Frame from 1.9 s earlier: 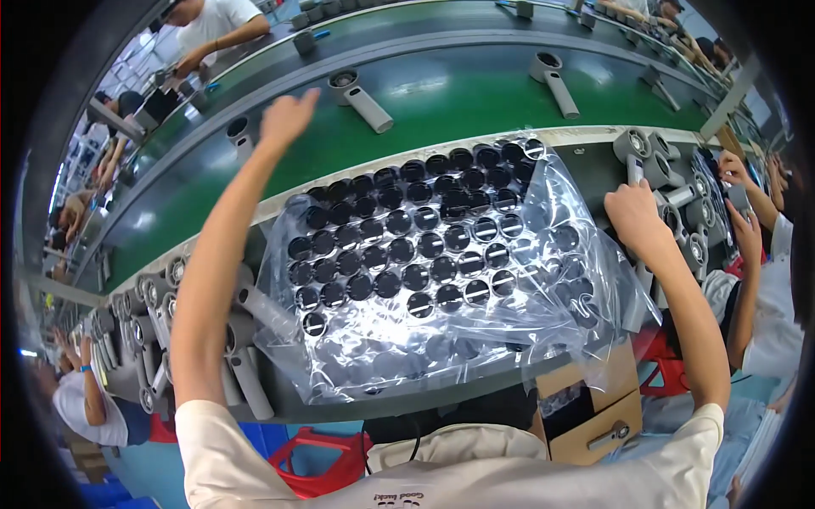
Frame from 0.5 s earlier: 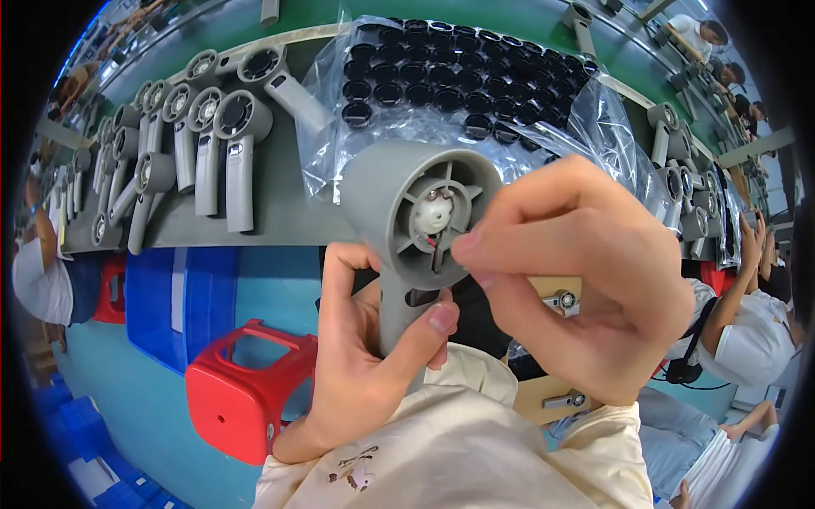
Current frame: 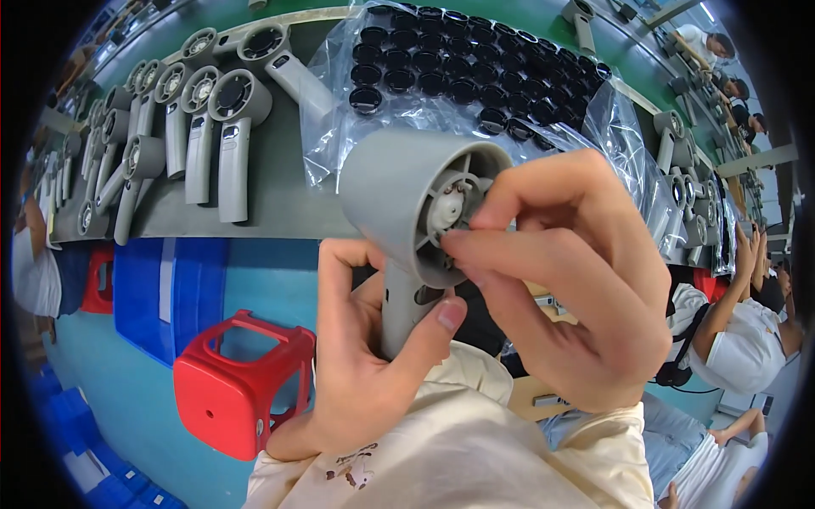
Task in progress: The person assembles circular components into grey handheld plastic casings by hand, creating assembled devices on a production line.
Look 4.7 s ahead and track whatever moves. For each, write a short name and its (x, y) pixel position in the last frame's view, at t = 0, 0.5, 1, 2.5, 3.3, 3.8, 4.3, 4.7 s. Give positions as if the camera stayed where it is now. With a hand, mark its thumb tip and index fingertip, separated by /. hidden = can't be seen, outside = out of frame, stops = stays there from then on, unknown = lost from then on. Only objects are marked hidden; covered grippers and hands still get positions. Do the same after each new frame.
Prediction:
grey handheld fan casing: (415, 235) (420, 209) (401, 196) (420, 200) (422, 193) (414, 183) (444, 168) (474, 139)
round black cap: (492, 121) (492, 121) (493, 123) (513, 188) (511, 194) (486, 188) (467, 145) (468, 182)
left hand: (454, 303)/(389, 263) (447, 267)/(394, 238) (366, 208)/(395, 210) (415, 207)/(383, 151) (432, 201)/(387, 154) (451, 268)/(368, 150) (421, 207)/(391, 143) (469, 203)/(357, 80)
right hand: (491, 262)/(479, 247) (469, 227)/(480, 196) (513, 122)/(524, 109) (509, 272)/(535, 146) (511, 269)/(522, 150) (466, 227)/(499, 140) (480, 153)/(491, 88) (504, 179)/(494, 99)

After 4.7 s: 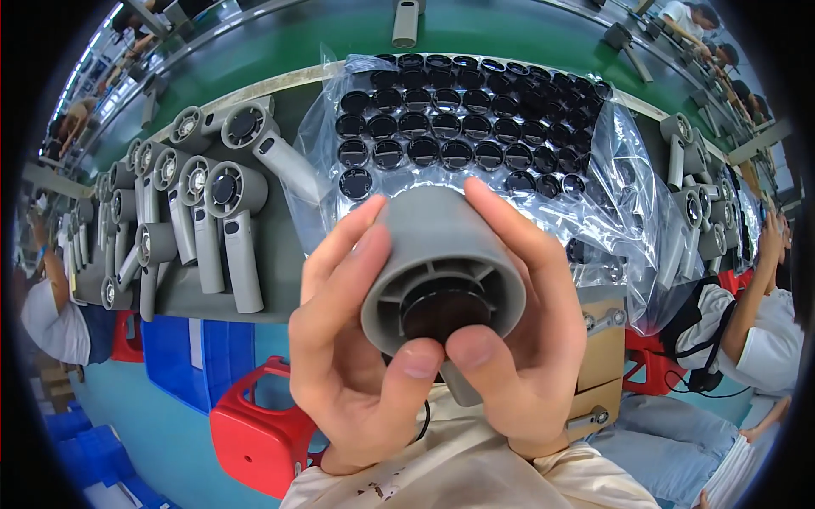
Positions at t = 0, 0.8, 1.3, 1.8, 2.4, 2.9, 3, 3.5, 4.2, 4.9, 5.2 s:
grey handheld fan casing: (442, 280) (433, 296) (418, 292) (428, 278) (445, 303) (444, 295) (452, 303) (448, 325) (419, 287) (454, 329) (433, 325)
round black cap: (444, 312) (432, 341) (423, 360) (431, 323) (466, 377) (475, 336) (488, 344) (457, 333) (420, 319) (505, 382) (441, 393)
left hand: (435, 360)/(318, 217) (394, 370)/(333, 292) (390, 376)/(327, 255) (427, 352)/(361, 273) (444, 441)/(342, 280) (476, 366)/(426, 261) (485, 360)/(438, 242) (489, 407)/(398, 252) (396, 329)/(341, 231) (468, 446)/(437, 354) (434, 424)/(390, 254)
right hand: (461, 352)/(473, 194) (422, 437)/(487, 228) (418, 400)/(471, 216) (432, 371)/(472, 219) (465, 413)/(496, 224) (484, 340)/(497, 212) (526, 344)/(508, 202) (563, 371)/(484, 204) (420, 362)/(463, 206) (499, 420)/(536, 226) (477, 467)/(561, 257)

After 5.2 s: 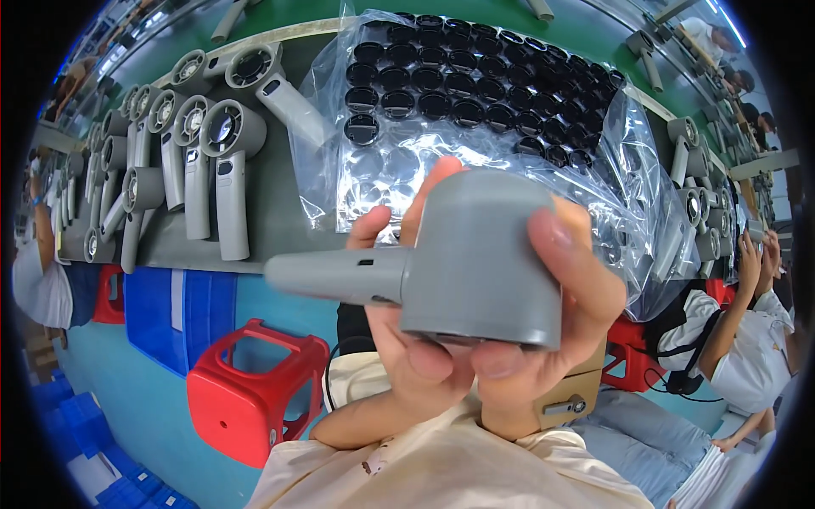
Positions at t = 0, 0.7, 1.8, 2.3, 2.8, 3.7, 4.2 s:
grey handheld fan casing: (452, 265) (414, 227) (366, 87) outside outside stops
round black cap: (461, 340) (434, 264) (390, 104) outside hidden hidden hidden
grey handheld fan casing: (540, 6) (540, 6) (540, 6) (540, 6) (540, 6) outside outside
grey fan casing with black cap: hidden hidden (685, 218) (685, 218) (685, 218) (652, 216) (650, 205)
grey fan casing with black cap: hidden hidden (697, 218) (697, 218) (697, 218) (689, 218) (679, 196)
left hand: (456, 374)/(403, 194) (400, 276)/(404, 173) outside outside outside outside outside
right hand: (501, 427)/(595, 201) (407, 294)/(468, 186) (445, 231)/(530, 42) (705, 226)/(703, 214) (606, 192)/(637, 175) (648, 237)/(664, 237) (648, 230)/(661, 225)

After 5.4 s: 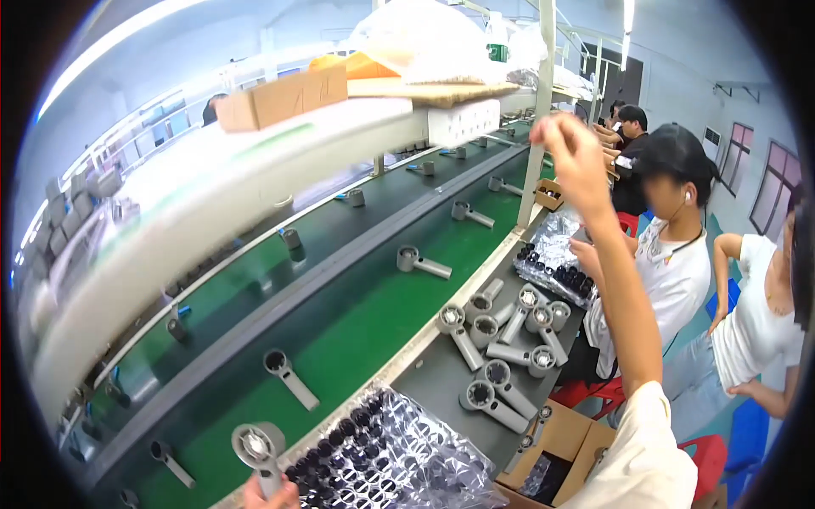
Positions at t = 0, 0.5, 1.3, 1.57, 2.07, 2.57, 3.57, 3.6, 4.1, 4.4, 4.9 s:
grey handheld fan casing: (262, 458) (348, 469) (335, 394) (342, 377) (339, 378) (440, 378) outside outside outside (368, 504) (367, 474)
clear bag of small grey parts: (525, 57) (523, 49) (521, 73) (520, 74) (514, 67) (553, 63) outside outside outside outside outside
left hand: (292, 486)/(281, 480) (380, 508)/(370, 507) (364, 463)/(362, 468) (371, 443)/(367, 451) (372, 436)/(362, 445) (459, 387)/(464, 389) outside outside outside outside/(406, 499) (387, 494)/(398, 471)
right hand: (542, 128)/(536, 135) (526, 34)/(520, 32) (512, 63)/(513, 65) (509, 69)/(514, 68) (505, 73)/(501, 64) (560, 118)/(548, 91) outside outside outside outside outside

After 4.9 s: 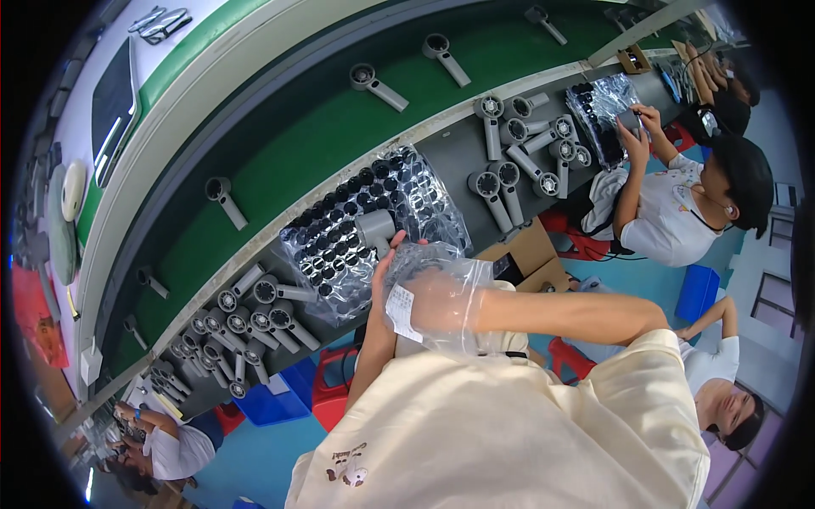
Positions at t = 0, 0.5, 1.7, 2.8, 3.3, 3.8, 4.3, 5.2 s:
clear bag of small grey parts: (433, 299) (428, 282) (430, 290) (427, 282) (438, 273) (444, 273) (450, 264) (440, 263)
right hand: (421, 310)/(413, 300) (443, 319)/(449, 304) (453, 162)/(450, 150) (464, 158)/(464, 154) (471, 285)/(457, 272) (442, 281)/(429, 263) (446, 270)/(438, 259) (470, 247)/(479, 249)

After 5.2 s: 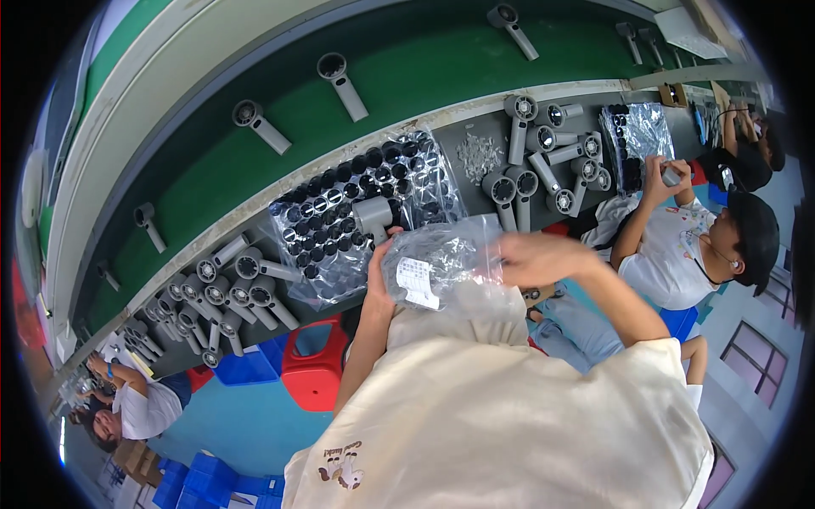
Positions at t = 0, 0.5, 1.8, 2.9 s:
grey handheld fan casing: (374, 218) (370, 225) (384, 195) (351, 226)
handful of small grey parts: (498, 261) (489, 148) stops
left hand: (390, 240)/(401, 230) (386, 247)/(395, 237) (393, 216)/(406, 207) (367, 246)/(368, 239)
right hand: (482, 267)/(488, 267) (488, 149)/(492, 139) (500, 276)/(504, 266) unknown

